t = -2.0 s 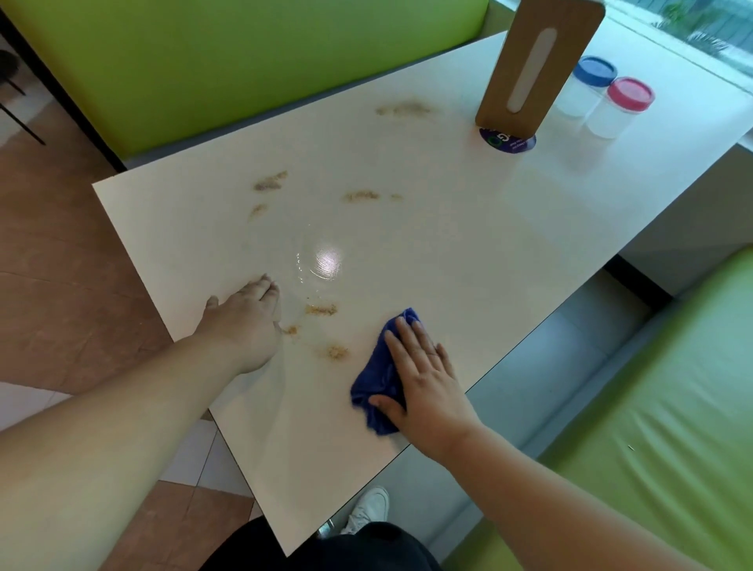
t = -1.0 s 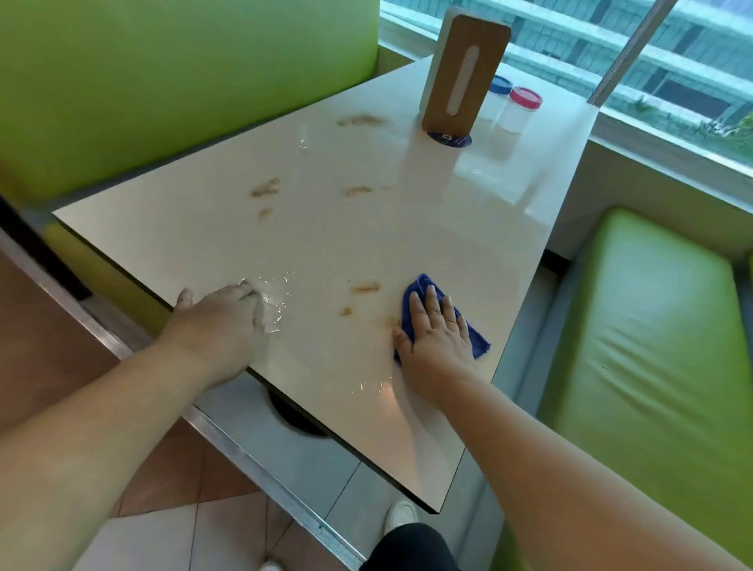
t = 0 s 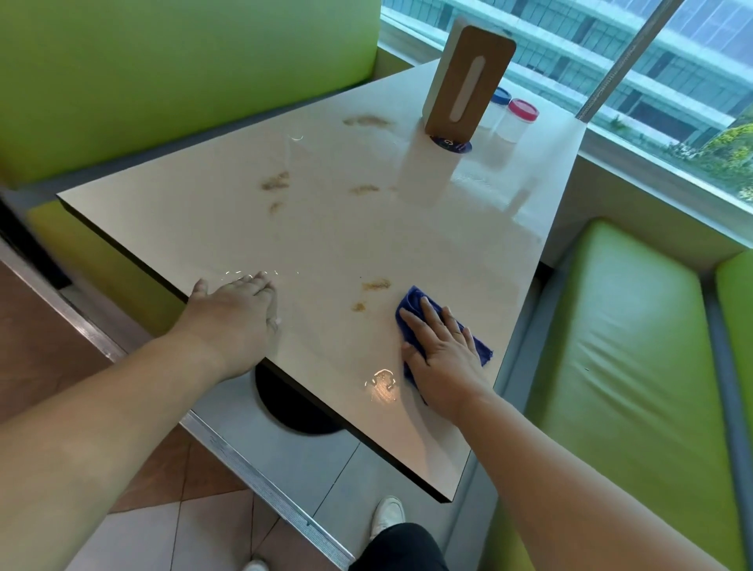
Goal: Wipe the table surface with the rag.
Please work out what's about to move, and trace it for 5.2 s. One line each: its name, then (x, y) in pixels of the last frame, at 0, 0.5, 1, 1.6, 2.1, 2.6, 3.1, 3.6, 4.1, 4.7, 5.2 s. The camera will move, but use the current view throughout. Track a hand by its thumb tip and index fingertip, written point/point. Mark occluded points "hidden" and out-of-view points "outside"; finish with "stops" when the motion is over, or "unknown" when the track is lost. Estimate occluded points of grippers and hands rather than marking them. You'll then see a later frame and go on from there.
blue rag: (437, 337) (419, 335) (387, 341) (420, 314) (389, 305) (331, 289) (345, 317) (361, 316) (377, 331) (407, 373) (390, 346)
left hand: (277, 312)/(275, 280) (279, 312)/(274, 280) (275, 312)/(272, 280) (276, 312)/(275, 279) (273, 310)/(273, 276) (251, 308)/(237, 271) (246, 303)/(238, 270) (244, 303)/(239, 274) (252, 304)/(239, 275) (286, 335)/(283, 301) (234, 295)/(221, 257)
right hand: (406, 339)/(403, 305) (389, 343)/(378, 307) (366, 351)/(348, 319) (407, 306)/(392, 283) (373, 296)/(357, 273) (313, 287)/(294, 261) (343, 316)/(313, 300) (336, 325)/(326, 291) (345, 344)/(338, 308) (385, 390)/(370, 353) (370, 357)/(355, 326)

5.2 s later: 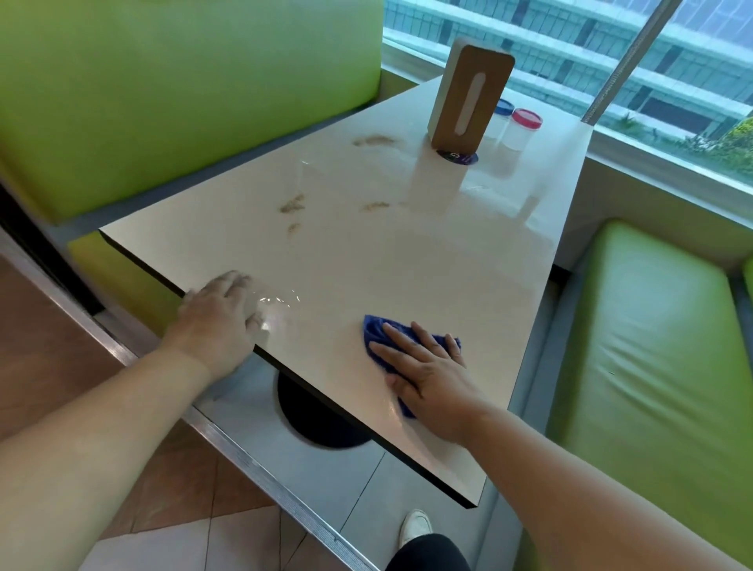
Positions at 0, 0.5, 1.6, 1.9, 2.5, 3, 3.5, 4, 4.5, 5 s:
blue rag: (408, 356) (358, 307) (274, 283) (270, 277) (226, 256) (197, 217) (236, 241) (325, 284) (347, 274) (343, 257)
left hand: (260, 312)/(246, 277) (225, 299)/(223, 283) (303, 294)/(301, 257) (285, 297)/(303, 262) (229, 277)/(268, 254) (204, 238)/(236, 215) (231, 256)/(279, 246) (329, 285)/(358, 263) (287, 221)/(287, 222) (263, 205)/(265, 210)
right hand: (390, 367)/(374, 338) (344, 313)/(331, 287) (369, 287)/(368, 264) (371, 287)/(366, 263) (371, 284)/(365, 264) (366, 285)/(368, 264) (371, 284)/(369, 263) (370, 241)/(362, 249) (324, 264)/(348, 246) (311, 250)/(339, 227)

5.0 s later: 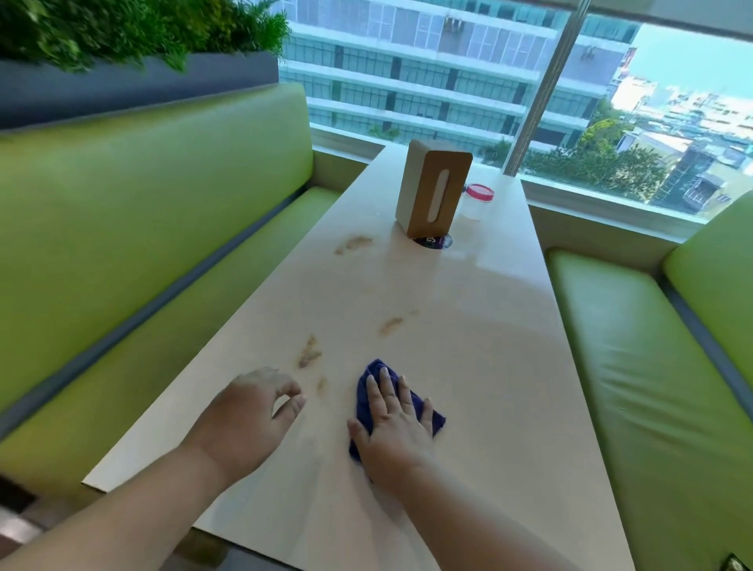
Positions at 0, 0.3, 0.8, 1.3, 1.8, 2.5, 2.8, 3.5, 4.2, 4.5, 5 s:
blue rag: (391, 411) (411, 395) (354, 413) (356, 417) (363, 399) (249, 398) (234, 380) (269, 325) (324, 323) (328, 331) (326, 356)
left hand: (304, 393)/(303, 395) (265, 399)/(262, 371) (239, 407)/(232, 382) (235, 406)/(230, 375) (231, 403)/(231, 372) (181, 401)/(191, 372) (165, 370)/(181, 345) (192, 343)/(212, 323) (205, 354)/(232, 338) (212, 357)/(231, 339) (219, 362)/(228, 340)
right hand: (354, 414)/(373, 372) (386, 394)/(388, 357) (332, 414)/(319, 378) (338, 415)/(317, 384) (340, 398)/(326, 367) (223, 406)/(208, 377) (200, 383)/(200, 351) (246, 324)/(254, 294) (311, 315)/(297, 297) (320, 321)/(301, 309) (306, 354)/(298, 334)

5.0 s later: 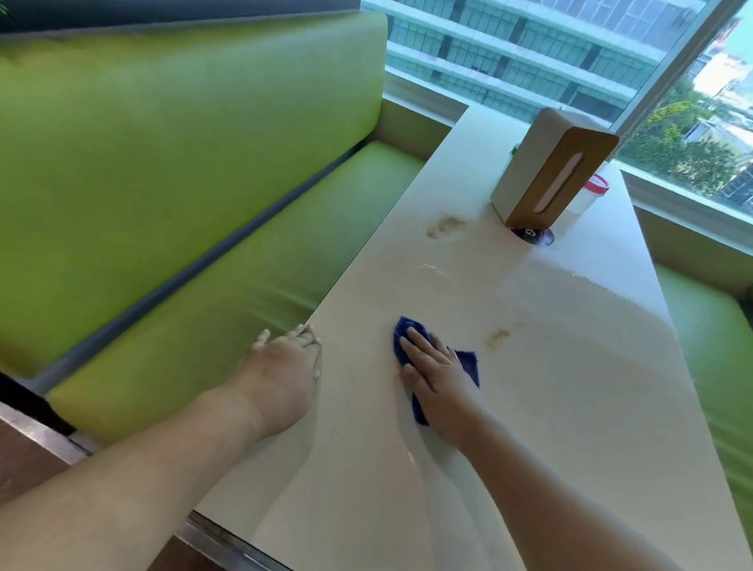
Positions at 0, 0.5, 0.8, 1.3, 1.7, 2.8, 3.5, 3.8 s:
blue rag: (432, 367) (434, 382) (434, 385) (459, 395) (440, 392) (396, 413) (356, 419) (359, 421)
left hand: (317, 360)/(321, 330) (323, 371)/(321, 333) (328, 377)/(319, 333) (324, 373)/(320, 332) (346, 389)/(322, 327) (434, 448)/(431, 380) (380, 462)/(391, 393) (386, 466)/(398, 400)
right hand: (409, 362)/(398, 334) (416, 383)/(398, 350) (415, 384)/(397, 353) (443, 395)/(424, 368) (421, 392)/(400, 364) (506, 420)/(502, 393) stops

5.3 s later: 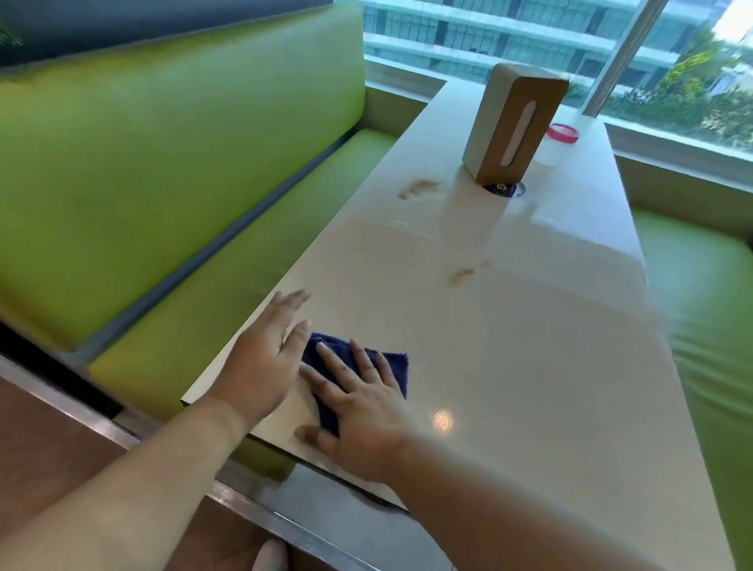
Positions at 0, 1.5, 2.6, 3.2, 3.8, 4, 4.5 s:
blue rag: (353, 377) (490, 294) (493, 278) (430, 281) (427, 279) (397, 261) (371, 268)
left hand: (307, 320)/(315, 287) (386, 295)/(367, 252) (386, 295)/(367, 250) (386, 296)/(368, 251) (362, 282)/(340, 238) (338, 290)/(317, 248) (321, 282)/(314, 249)
right hand: (301, 418)/(300, 356) (467, 294)/(470, 268) (474, 277)/(472, 255) (412, 286)/(405, 260) (410, 282)/(402, 259) (369, 263)/(367, 242) (342, 271)/(338, 252)

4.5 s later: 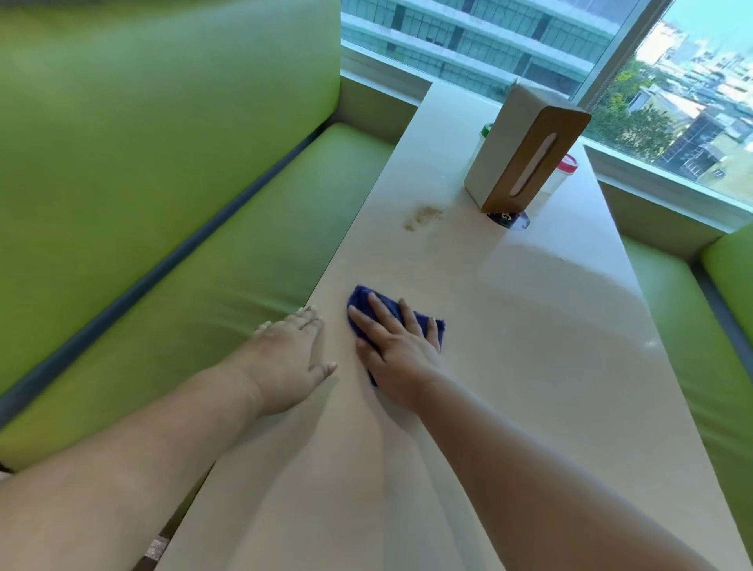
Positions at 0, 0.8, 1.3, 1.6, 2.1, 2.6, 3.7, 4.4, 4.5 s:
blue rag: (393, 331) (341, 339) (324, 397) (459, 399) (501, 382) (407, 431) (338, 453) (333, 546) (340, 531)
left hand: (337, 357)/(322, 306) (240, 353)/(260, 311) (269, 350)/(288, 312) (302, 348)/(318, 315) (325, 331)/(340, 304) (290, 337)/(301, 314) (244, 405)/(264, 387) (251, 414)/(270, 387) (258, 410)/(273, 385)
right hand: (359, 336)/(350, 307) (298, 341)/(292, 312) (279, 419)/(264, 380) (423, 391)/(420, 357) (466, 371)/(466, 343) (385, 442)/(362, 394) (308, 475)/(288, 423) outside/(284, 552) (323, 554)/(282, 528)

